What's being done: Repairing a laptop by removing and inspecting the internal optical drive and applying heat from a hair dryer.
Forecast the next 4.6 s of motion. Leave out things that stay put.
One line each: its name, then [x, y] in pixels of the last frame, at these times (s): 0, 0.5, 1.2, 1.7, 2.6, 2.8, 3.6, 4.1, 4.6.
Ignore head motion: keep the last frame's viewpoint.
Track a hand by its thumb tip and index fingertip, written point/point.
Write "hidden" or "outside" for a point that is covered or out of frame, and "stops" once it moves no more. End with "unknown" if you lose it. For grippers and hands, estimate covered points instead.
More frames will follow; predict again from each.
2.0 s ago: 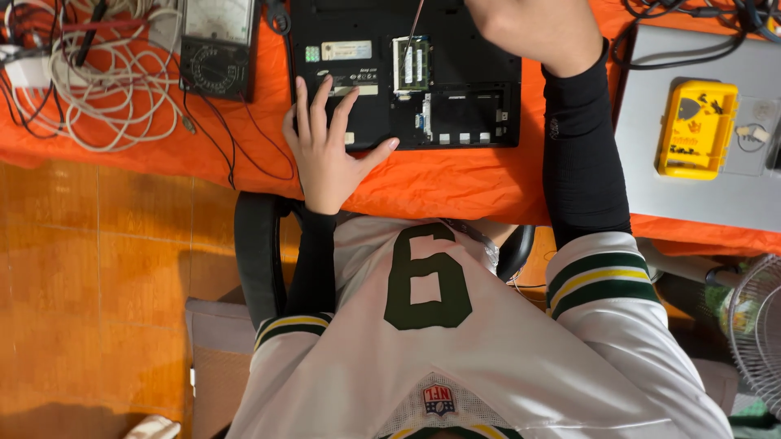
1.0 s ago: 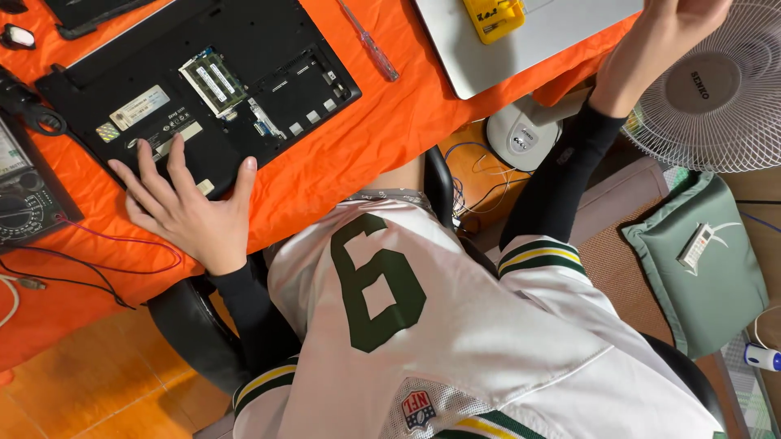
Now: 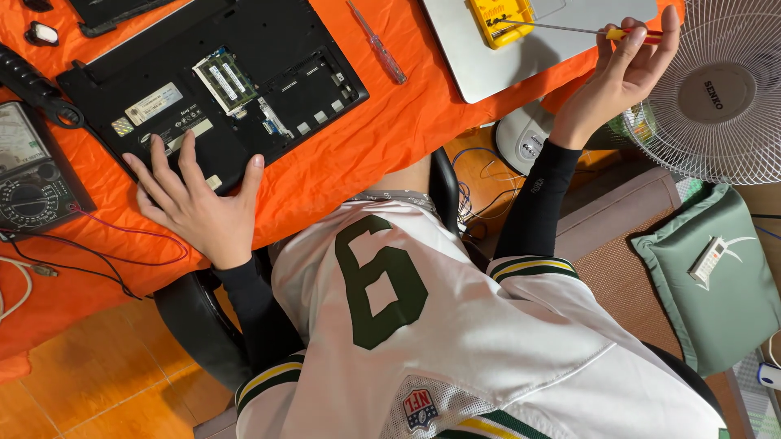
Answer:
yellow and red screwdriver: [591, 32] [592, 31] [596, 7] [395, 40] [406, 89] stops
black Samsung laptop: [215, 85] [215, 85] [215, 85] [215, 85] [259, 84] stops
silver optical drive: hidden hidden hidden hidden hidden hidden [169, 175] [159, 194] [165, 191]
left hand: [256, 161]/[194, 137] [257, 158]/[194, 134] [238, 166]/[144, 149] [131, 184]/[114, 170] [166, 166]/[139, 142] [172, 168]/[149, 147] [164, 181]/[113, 148] [202, 230]/[101, 161] [192, 233]/[120, 156]
right hand: [640, 39]/[671, 16] [643, 36]/[673, 13] [638, 30]/[638, 11] [418, 59]/[428, 70] [333, 94]/[328, 68] [356, 98]/[332, 70] [365, 106]/[326, 79] [364, 107]/[327, 89] [366, 107]/[327, 89]

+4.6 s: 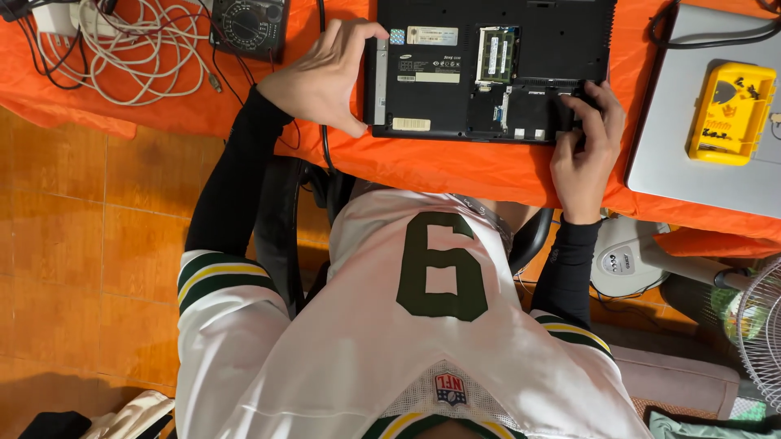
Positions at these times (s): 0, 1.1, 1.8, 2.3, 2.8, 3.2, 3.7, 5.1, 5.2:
black Samsung laptop: [491, 59] [494, 66] [500, 70] [502, 69] [502, 95] stops
silver optical drive: [377, 83] [366, 92] [333, 92] [345, 40] outside outside outside outside outside
left hand: [362, 128]/[377, 34] [349, 141]/[360, 41] [314, 143]/[314, 51] [336, 110]/[338, 7] outside outside outside outside outside
right hand: [576, 140]/[563, 103] [584, 143]/[567, 108] [593, 146]/[579, 109] [597, 145]/[585, 105] [601, 89]/[598, 55] outside outside outside outside

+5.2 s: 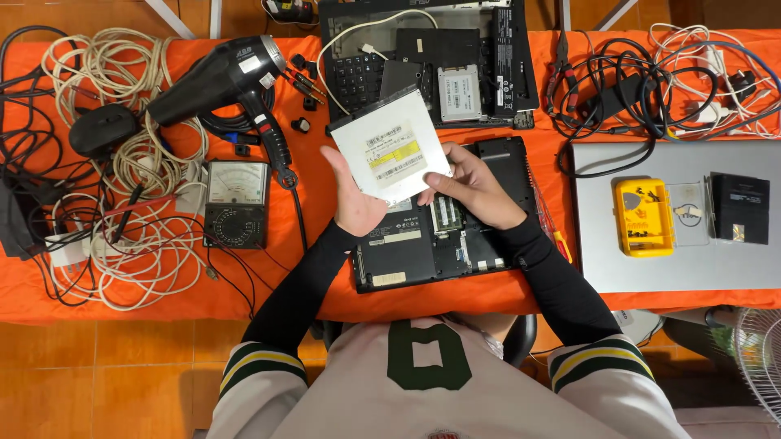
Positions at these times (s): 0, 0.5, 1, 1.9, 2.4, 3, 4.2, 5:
yellow and red screwdriver: [553, 224] [553, 224] [553, 224] [553, 224] [553, 224] [553, 224] [574, 204] hidden
silver optical drive: [390, 148] [405, 136] [409, 132] [405, 126] [410, 123] [408, 138] [371, 106] [357, 103]
left hand: [324, 151]/[391, 133] [347, 147]/[382, 127] [368, 155]/[396, 143] [371, 161]/[386, 139] [384, 167]/[390, 147] [386, 168]/[392, 154] [350, 136]/[355, 110] [343, 131]/[343, 101]
right hand: [432, 176]/[424, 163] [450, 161]/[434, 142] [466, 143]/[436, 128] [470, 146]/[450, 141] [475, 135]/[453, 137] [472, 136]/[457, 154] [591, 228]/[598, 236] [343, 227]/[330, 200]

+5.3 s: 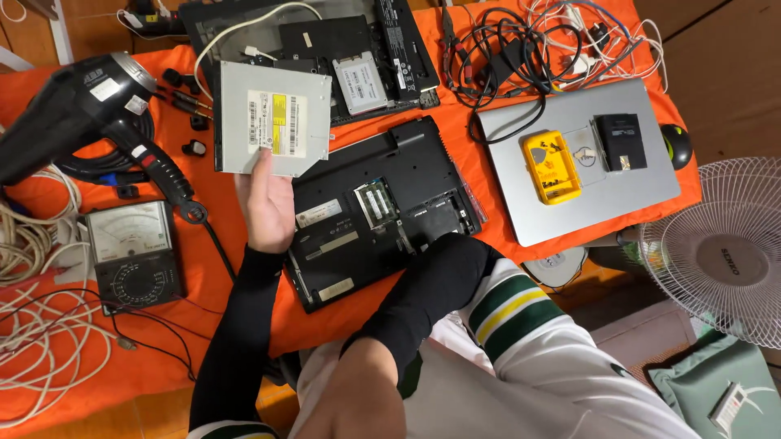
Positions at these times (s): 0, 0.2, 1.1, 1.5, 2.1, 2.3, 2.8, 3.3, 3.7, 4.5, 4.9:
yellow and red screwdriver: hidden hidden [409, 91] [406, 82] [395, 70] [399, 71] [403, 68] [404, 67] [408, 65] [397, 60] [396, 56]
silver optical drive: [273, 119] [273, 122] [263, 130] [256, 134] [256, 132] [252, 133] [250, 130] [250, 129] [247, 129] [238, 129] [245, 130]
left hand: [264, 154]/[258, 123] [264, 157]/[257, 126] [260, 169]/[255, 139] [258, 171]/[258, 141] [258, 175]/[254, 142] [260, 176]/[253, 144] [255, 175]/[256, 146] [254, 177]/[261, 145] [257, 179]/[259, 147] [266, 178]/[270, 156] [264, 178]/[263, 156]
right hand: [299, 293]/[268, 283] [302, 322]/[267, 325] [425, 66]/[439, 45] [436, 44]/[450, 26] [428, 49]/[443, 37] [432, 42]/[446, 32] [440, 34]/[453, 25] [445, 31]/[453, 25] [448, 28]/[457, 24] [449, 35]/[444, 20] [447, 30]/[446, 15]

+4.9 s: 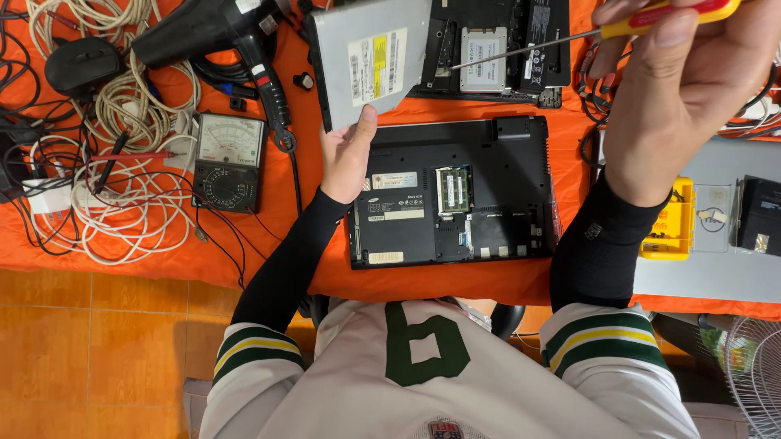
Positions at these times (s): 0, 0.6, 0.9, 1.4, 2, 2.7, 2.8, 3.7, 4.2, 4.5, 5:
yellow and red screwdriver: [594, 33] [620, 36] outside [590, 217] [582, 201] [571, 181] stops
silver optical drive: [371, 61] [370, 61] [363, 42] [372, 65] [345, 47] [198, 46] [174, 57] [163, 54] [278, 28] [279, 27] [283, 45]
black hair dryer: [220, 22] [220, 22] [220, 22] [220, 22] [220, 22] [220, 22] [257, 31] [398, 42] [525, 51] [491, 18] [481, 17]
left hand: [369, 115]/[374, 94] [363, 113]/[373, 95] [362, 96]/[363, 63] [361, 94]/[364, 63] [331, 72]/[336, 48] [203, 70]/[208, 44] [193, 84]/[189, 58] [172, 90]/[168, 56] [261, 59]/[275, 29] [275, 62]/[296, 28] [258, 81]/[276, 31]
right hand: [674, 22]/[677, 4] [703, 20]/[707, 7] outside [600, 221]/[593, 216] [542, 222]/[533, 216] [358, 100]/[356, 73] [287, 71]/[307, 28] [373, 36]/[386, 4] [483, 106]/[497, 78] [449, 88]/[457, 67] [440, 90]/[451, 57]

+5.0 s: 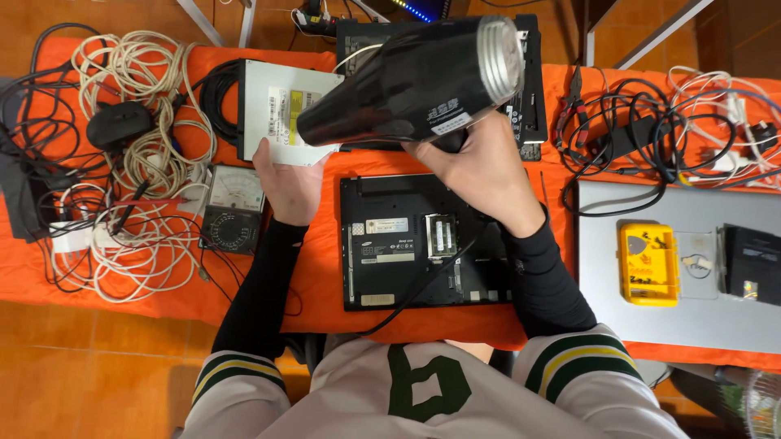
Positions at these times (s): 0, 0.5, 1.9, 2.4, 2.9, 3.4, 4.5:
silver optical drive: [288, 113] [304, 114] [290, 112] [297, 115] [303, 119] stops
left hand: [265, 142]/[284, 103] [239, 146]/[295, 102] [235, 141]/[273, 96] [239, 141]/[279, 101] [244, 143]/[286, 106] stops
right hand: [410, 142]/[418, 115] [415, 131]/[423, 110] [409, 135]/[416, 108] [411, 139]/[418, 113] [415, 135]/[422, 113] [419, 131]/[428, 107] [421, 117]/[432, 99]

